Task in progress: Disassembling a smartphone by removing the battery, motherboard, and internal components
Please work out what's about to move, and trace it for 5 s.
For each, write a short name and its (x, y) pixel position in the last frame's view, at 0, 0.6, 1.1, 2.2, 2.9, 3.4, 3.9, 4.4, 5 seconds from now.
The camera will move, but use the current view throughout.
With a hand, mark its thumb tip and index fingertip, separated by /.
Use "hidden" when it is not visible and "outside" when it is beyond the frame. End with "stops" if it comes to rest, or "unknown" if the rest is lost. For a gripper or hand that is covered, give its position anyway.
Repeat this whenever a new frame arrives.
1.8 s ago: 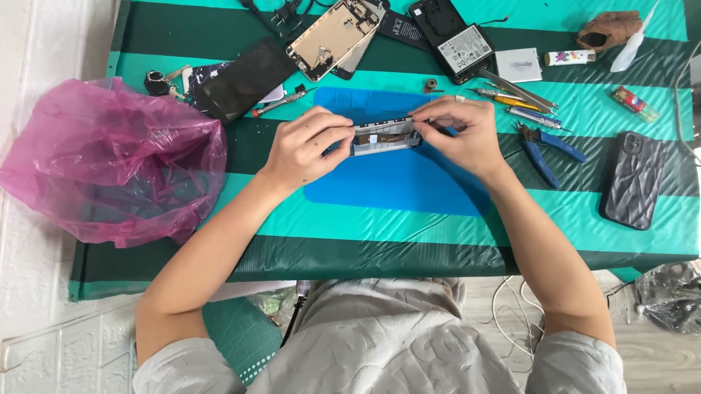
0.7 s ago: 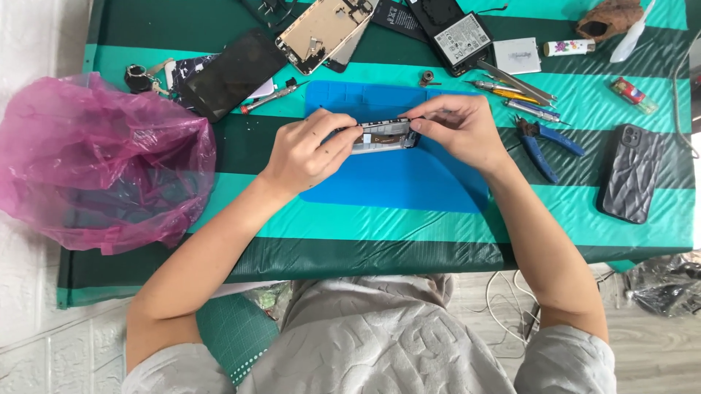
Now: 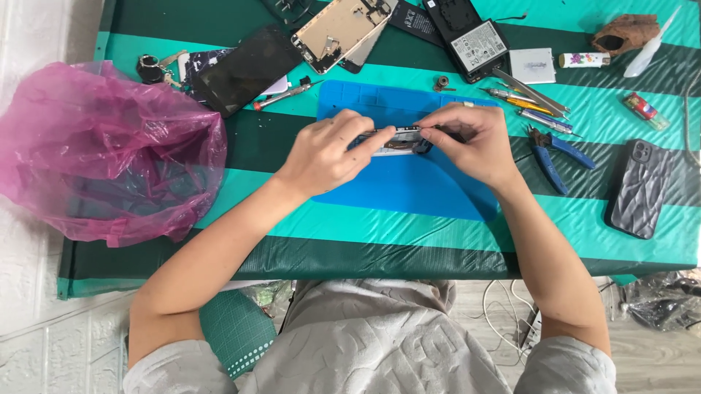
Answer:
left hand: (373, 136)/(391, 129) (378, 142)/(383, 132) (384, 160)/(385, 144) (372, 140)/(386, 152) (371, 125)/(377, 119) (362, 118)/(374, 115) (357, 117)/(372, 113) (350, 121)/(362, 111) (359, 122)/(362, 110)
right hand: (421, 134)/(421, 125) (406, 141)/(409, 127) (387, 146)/(396, 142) (404, 140)/(404, 137) (424, 128)/(414, 120) (424, 121)/(410, 106) (428, 123)/(412, 105) (432, 123)/(418, 102) (430, 122)/(421, 100)

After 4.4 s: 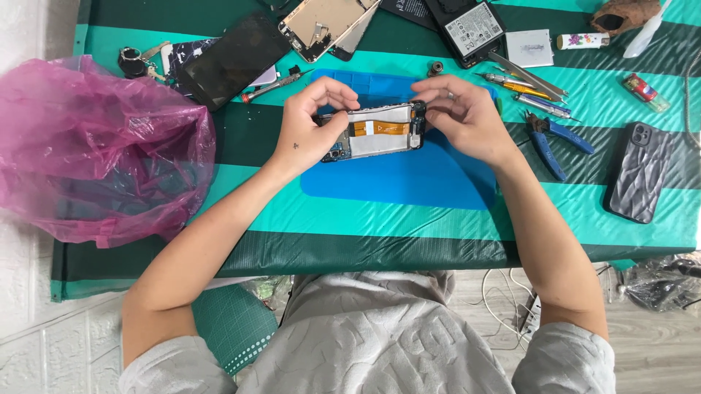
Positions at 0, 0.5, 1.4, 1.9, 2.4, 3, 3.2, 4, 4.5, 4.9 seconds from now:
opened smartphone chassis with orange flex cable: (372, 130) (372, 132) (366, 141) (397, 161) (400, 157) (399, 202) (397, 194) (395, 138) (395, 137) (392, 144)
small black plastic speaker cover: hidden hidden hidden (328, 118) (328, 118) (328, 118) (333, 120) (463, 79) (465, 83) (458, 87)
left hand: (344, 111)/(355, 100) (352, 112)/(355, 99) (345, 126)/(362, 114) (365, 170)/(390, 130) (375, 166)/(387, 131) (367, 208)/(390, 176) (370, 205)/(393, 169) (370, 162)/(381, 108) (373, 155)/(383, 119) (369, 144)/(376, 132)
right hand: (428, 110)/(413, 89) (426, 110)/(416, 87) (422, 122)/(409, 90) (422, 109)/(413, 81) (521, 42)/(512, 41) (368, 81)/(358, 73) (339, 119)/(335, 105) (451, 83)/(466, 45) (458, 85)/(476, 70) (448, 88)/(469, 61)

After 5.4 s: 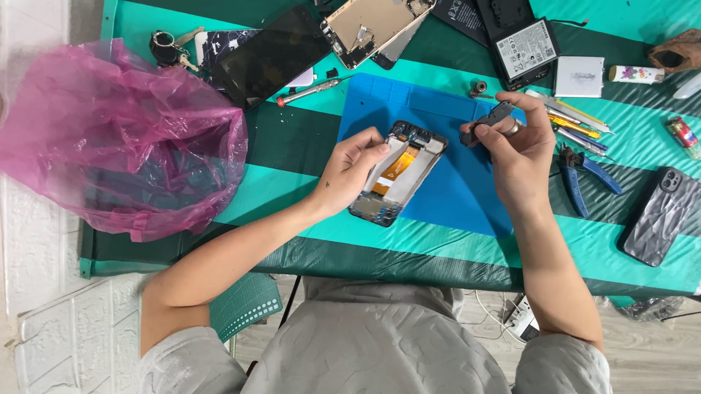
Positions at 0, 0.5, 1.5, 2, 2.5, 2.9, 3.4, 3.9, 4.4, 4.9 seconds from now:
opened smartphone chassis with orange flex cable: (398, 173) (389, 175) (393, 181) (395, 182) (393, 186) (393, 187) (394, 189) (396, 190) (398, 193) (403, 194)
small black plastic speaker cover: (486, 124) (467, 138) (430, 146) (415, 144) (413, 148) (412, 149) (413, 151) (414, 152) (415, 154) (416, 158)
left hand: (387, 148)/(384, 167) (385, 142)/(381, 163) (399, 147)/(387, 175) (393, 150)/(384, 178) (394, 154)/(385, 180) (396, 155)/(388, 182) (394, 157)/(391, 183) (392, 161)/(392, 182) (395, 163)/(408, 153) (388, 169)/(396, 157)
right hand: (478, 127)/(500, 93) (461, 140)/(474, 111) (444, 162)/(457, 147) (437, 153)/(437, 154) (435, 149)/(425, 148) (428, 155)/(422, 153) (422, 165)/(425, 162) (425, 162)/(415, 158) (437, 166)/(405, 160) (424, 164)/(427, 133)

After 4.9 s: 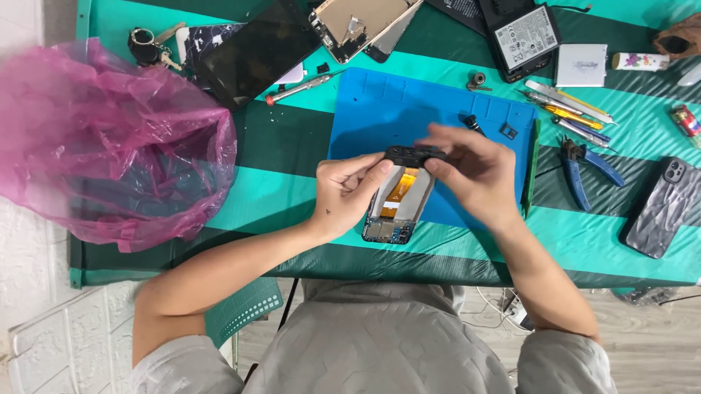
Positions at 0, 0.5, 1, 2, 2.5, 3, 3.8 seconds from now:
opened smartphone chassis with orange flex cable: (400, 195) (406, 194) (402, 195) (405, 211) (466, 188) (450, 166) (454, 164)
small black plastic speaker cover: (412, 156) (420, 157) (409, 157) (415, 174) (466, 187) (450, 166) (454, 164)
left hand: (384, 169)/(391, 157) (395, 163)/(406, 155) (390, 157)/(400, 147) (406, 176)/(413, 168) (449, 187)/(462, 178) (427, 160)/(445, 149) (427, 162)/(442, 152)
right hand: (421, 163)/(423, 131) (433, 164)/(435, 148) (421, 164)/(422, 146) (412, 181)/(416, 168) (461, 195)/(473, 177) (462, 174)/(463, 155) (465, 166)/(465, 152)

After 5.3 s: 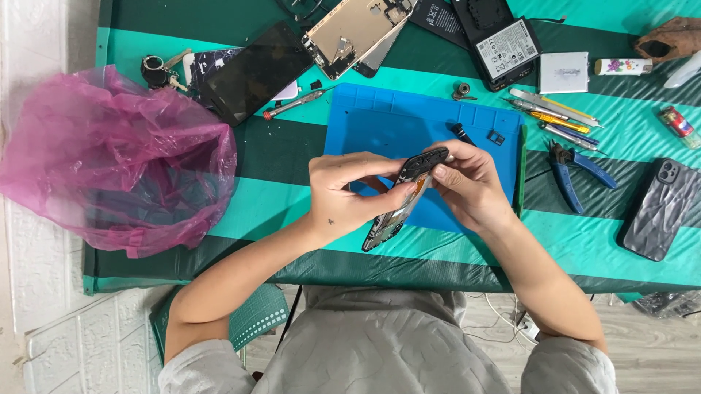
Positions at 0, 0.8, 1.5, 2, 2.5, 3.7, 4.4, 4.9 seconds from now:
opened smartphone chassis with orange flex cable: (403, 199) (419, 196) (395, 148) (449, 140) (425, 122) (455, 97) (452, 121) (458, 116)
small black plastic speaker cover: (423, 163) (425, 186) (373, 107) (397, 174) (424, 176) (441, 142) (437, 151) (442, 147)
left hand: (411, 185)/(410, 161) (417, 190)/(421, 177) (363, 123)/(366, 107) (413, 170)/(414, 150) (421, 174)/(422, 147) (433, 136)/(449, 99) (435, 153)/(451, 102) (441, 153)/(454, 106)
right hand: (430, 168)/(424, 156) (432, 194)/(434, 181) (414, 177)/(421, 144) (489, 110)/(512, 85) (453, 144)/(473, 97) (471, 128)/(469, 99) (473, 123)/(467, 127) (471, 114)/(467, 120)

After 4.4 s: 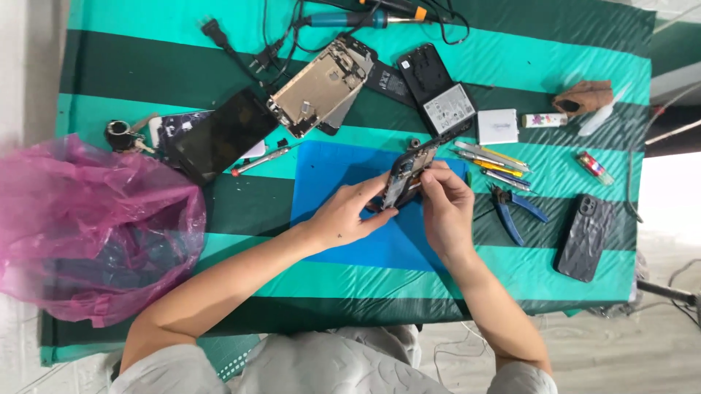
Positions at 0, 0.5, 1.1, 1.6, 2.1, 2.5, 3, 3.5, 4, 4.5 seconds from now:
opened smartphone chassis with orange flex cable: (405, 177) (409, 175) (404, 169) (411, 173) (411, 175) (408, 171) (392, 179) (329, 230) (369, 211) (371, 207)
small black plastic speaker cover: (394, 204) (397, 202) (403, 202) (405, 203) (405, 206) (403, 209) (388, 224) (325, 274) (338, 241) (333, 225)
left hand: (392, 207)/(402, 165) (397, 207)/(405, 167) (395, 207)/(401, 169) (395, 203)/(403, 167) (394, 206)/(401, 169) (393, 204)/(400, 165) (382, 214)/(383, 178) (324, 265)/(323, 221) (343, 212)/(357, 187) (303, 145)/(322, 142)
right hand: (423, 176)/(419, 180) (421, 172)/(417, 177) (420, 173)/(418, 176) (419, 175)/(419, 176) (417, 177)/(416, 180) (414, 184)/(416, 186) (473, 165)/(447, 180) (395, 192)/(400, 181) (422, 177)/(417, 168) (420, 181)/(412, 173)

